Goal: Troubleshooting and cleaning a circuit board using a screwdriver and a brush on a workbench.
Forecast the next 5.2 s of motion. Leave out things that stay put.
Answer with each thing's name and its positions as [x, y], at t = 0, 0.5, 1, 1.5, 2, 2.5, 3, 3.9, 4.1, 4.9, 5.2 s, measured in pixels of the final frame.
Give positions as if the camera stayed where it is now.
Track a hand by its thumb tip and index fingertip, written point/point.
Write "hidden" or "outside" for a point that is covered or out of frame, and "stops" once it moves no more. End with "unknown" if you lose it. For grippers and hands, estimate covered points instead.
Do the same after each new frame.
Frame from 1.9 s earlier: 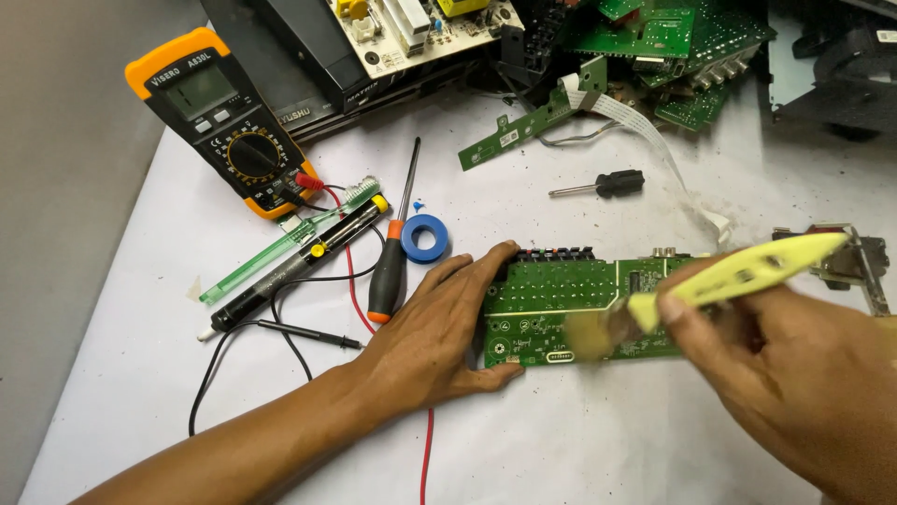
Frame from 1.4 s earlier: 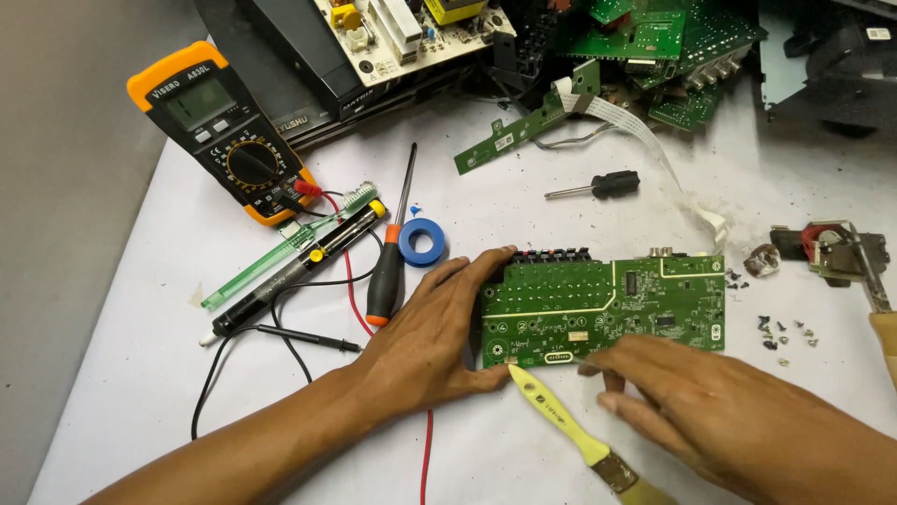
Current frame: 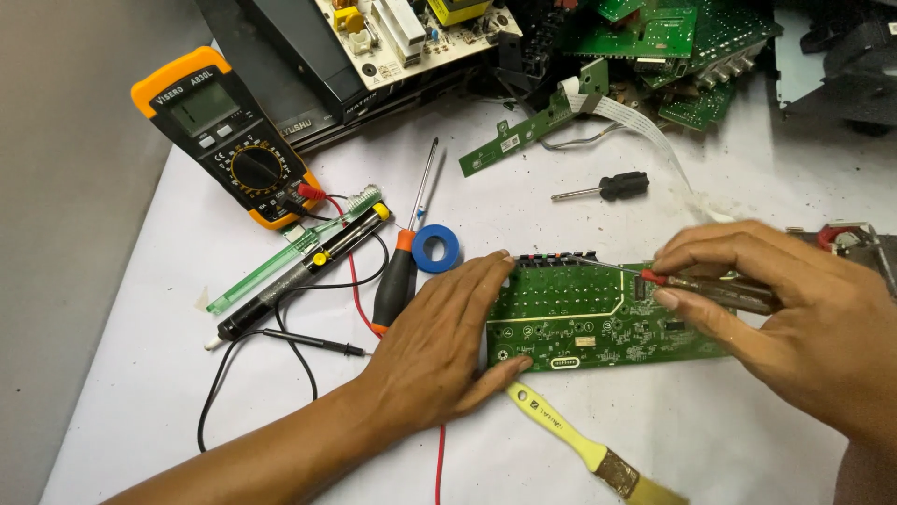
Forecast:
clear-handled screwdriver with red collar: [680, 282] [655, 231] [631, 229] [621, 236] [621, 235] [620, 236] [642, 227] [621, 289] [608, 318] stops
left hand: [530, 362]/[510, 261] [532, 380]/[509, 262] stops
right hand: [663, 300]/[662, 265] [654, 225]/[638, 217] [631, 224]/[625, 214] [621, 232]/[617, 222] [622, 233]/[616, 221] [619, 234]/[614, 223] [640, 227]/[640, 218] [602, 295]/[606, 285] [582, 323]/[605, 301] [577, 334]/[593, 308] [586, 324]/[606, 308]

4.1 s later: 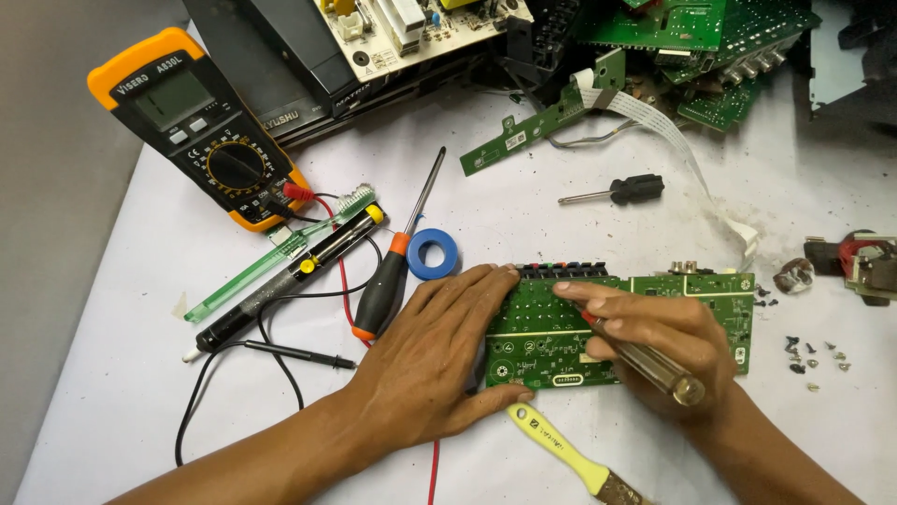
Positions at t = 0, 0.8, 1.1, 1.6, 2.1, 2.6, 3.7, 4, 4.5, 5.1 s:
clear-handled screwdriver with red collar: [618, 344] [615, 348] [616, 348] [627, 328] [634, 324] [630, 321] [629, 318] [635, 318] [638, 319] [635, 312]
right hand: [589, 346]/[616, 326] [583, 356]/[602, 331] [594, 347]/[617, 334] [610, 335]/[611, 321] [617, 330]/[613, 314] [609, 326]/[602, 317] [608, 323]/[604, 312] [616, 321]/[611, 306] [623, 327]/[614, 311] [615, 317]/[622, 302]

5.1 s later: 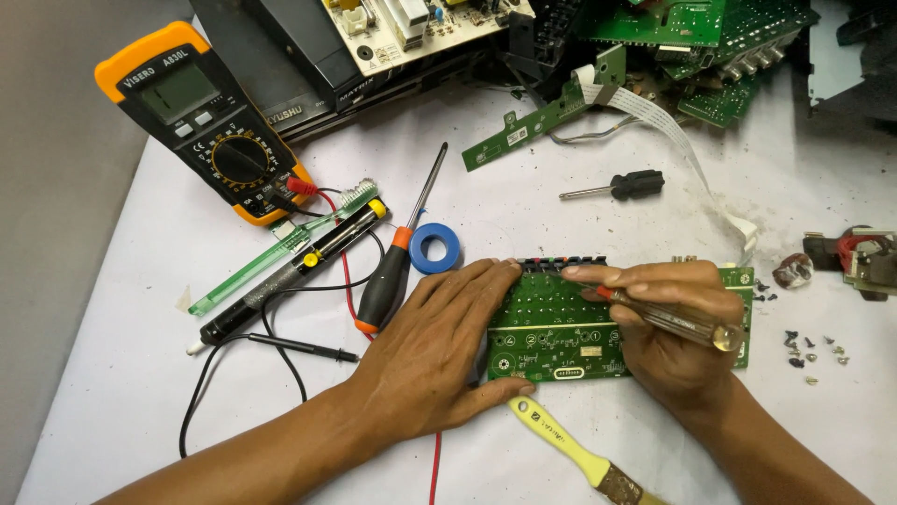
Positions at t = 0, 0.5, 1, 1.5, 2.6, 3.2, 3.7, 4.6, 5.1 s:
clear-handled screwdriver with red collar: [636, 304] [633, 310] [649, 290] [651, 288] [647, 293] [644, 287] [642, 287] [620, 292] [638, 271]
right hand: [616, 310]/[623, 295] [613, 319]/[610, 298] [640, 293]/[644, 280] [638, 289]/[644, 277] [637, 301]/[657, 282] [638, 293]/[641, 275] [633, 293]/[655, 271] [605, 293]/[638, 277] [628, 264]/[659, 249]

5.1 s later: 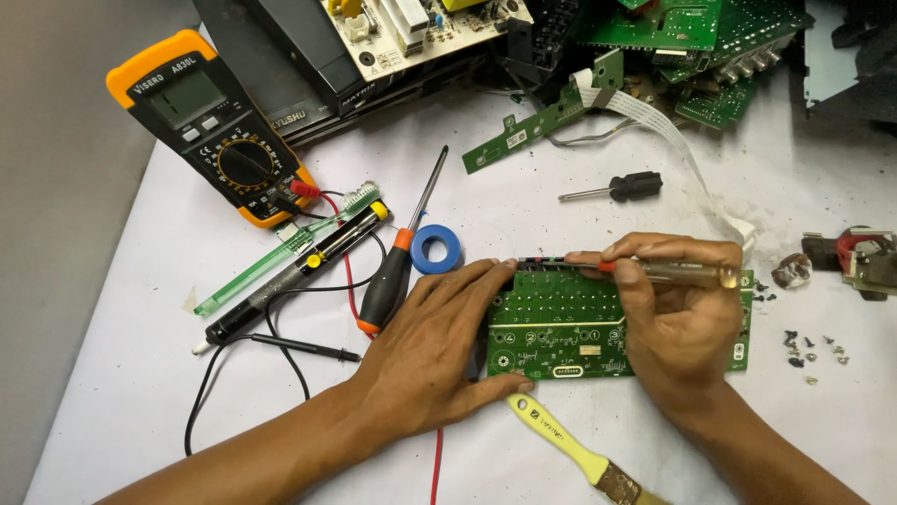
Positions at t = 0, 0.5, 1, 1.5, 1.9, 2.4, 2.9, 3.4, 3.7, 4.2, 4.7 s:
clear-handled screwdriver with red collar: [635, 271] [723, 245] [772, 348] [705, 342] [691, 341] [697, 339] [688, 339] [678, 339] [670, 336] [667, 337] [663, 334]
green circuit board with coloured terminals: [618, 323] [602, 314] [616, 338] stops
left hand: [531, 387]/[510, 266] [504, 344]/[502, 276] [491, 342]/[494, 307] [488, 344]/[494, 307] [484, 341]/[503, 304] [486, 340]/[503, 293] [488, 342]/[498, 304] stops
right hand: [625, 263]/[655, 248] [724, 239]/[743, 226] [750, 349]/[793, 319] [689, 352]/[726, 332] [672, 361]/[718, 334] [677, 350]/[718, 325] [671, 359]/[714, 331] [655, 362]/[703, 332] [649, 357]/[694, 330] [646, 355]/[686, 327] [644, 352]/[688, 325]

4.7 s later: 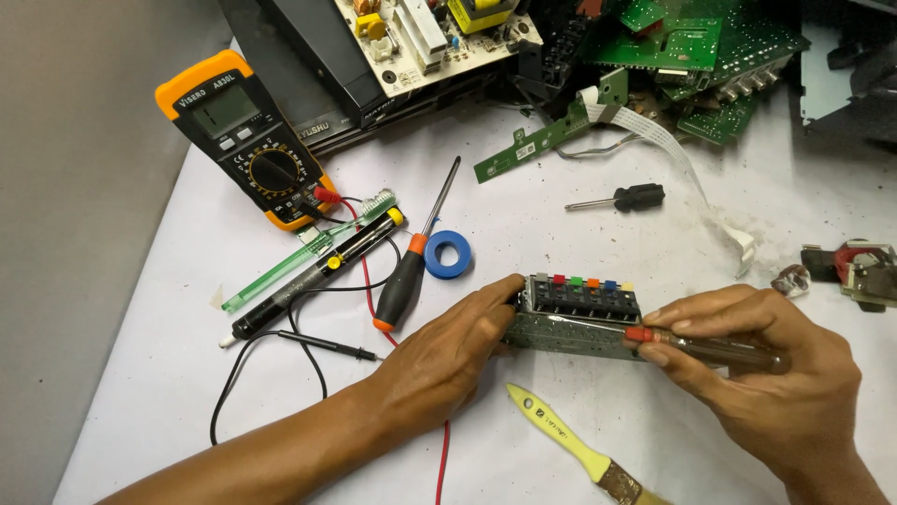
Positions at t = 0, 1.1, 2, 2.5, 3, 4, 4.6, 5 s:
clear-handled screwdriver with red collar: [666, 339] [648, 339] [649, 336] [648, 334] [665, 337] [697, 330] [726, 337] [731, 291]
left hand: [494, 346]/[514, 306] [498, 343]/[518, 304] [497, 342]/[518, 308] [501, 325]/[526, 288] [498, 340]/[516, 304] [507, 345]/[515, 303] [503, 345]/[513, 298] [503, 341]/[553, 269]
right hand: [647, 356]/[689, 331] [629, 356]/[674, 335] [633, 352]/[674, 333] [628, 353]/[671, 331] [645, 357]/[687, 334] [680, 354]/[715, 321] [707, 347]/[759, 321] [719, 299]/[751, 282]

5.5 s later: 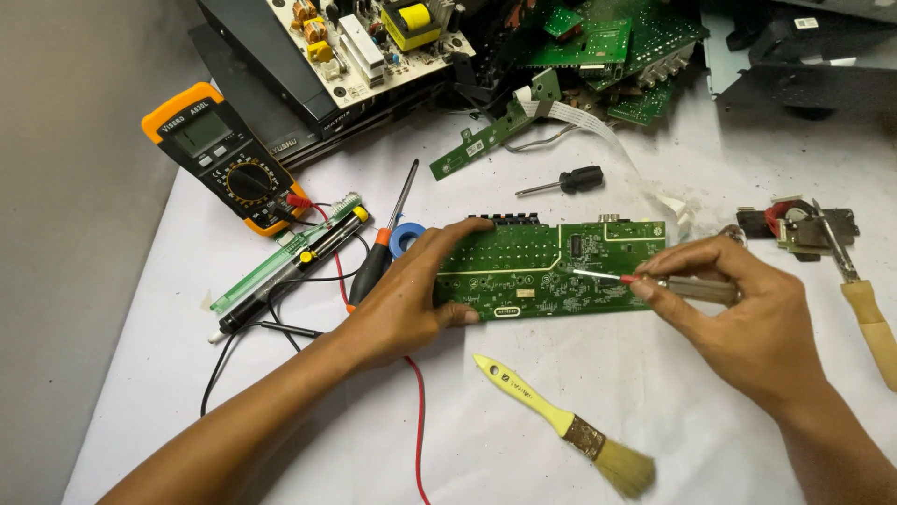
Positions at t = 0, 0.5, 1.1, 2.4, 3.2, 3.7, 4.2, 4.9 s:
clear-handled screwdriver with red collar: [652, 283] [610, 347] [621, 358] [621, 358] [621, 358] [621, 358] [634, 362] hidden
left hand: [478, 319]/[488, 228] [463, 301]/[458, 240] [488, 347]/[507, 283] [481, 323]/[494, 253] [481, 321]/[492, 252] [481, 321]/[495, 254] [479, 311]/[494, 267] [487, 329]/[514, 277]
right hand: [637, 294]/[649, 275] [610, 367]/[607, 338] [558, 397]/[552, 301] [589, 318]/[614, 228] [596, 311]/[617, 231] [617, 310]/[636, 261] [629, 356]/[639, 333] [682, 288]/[659, 255]

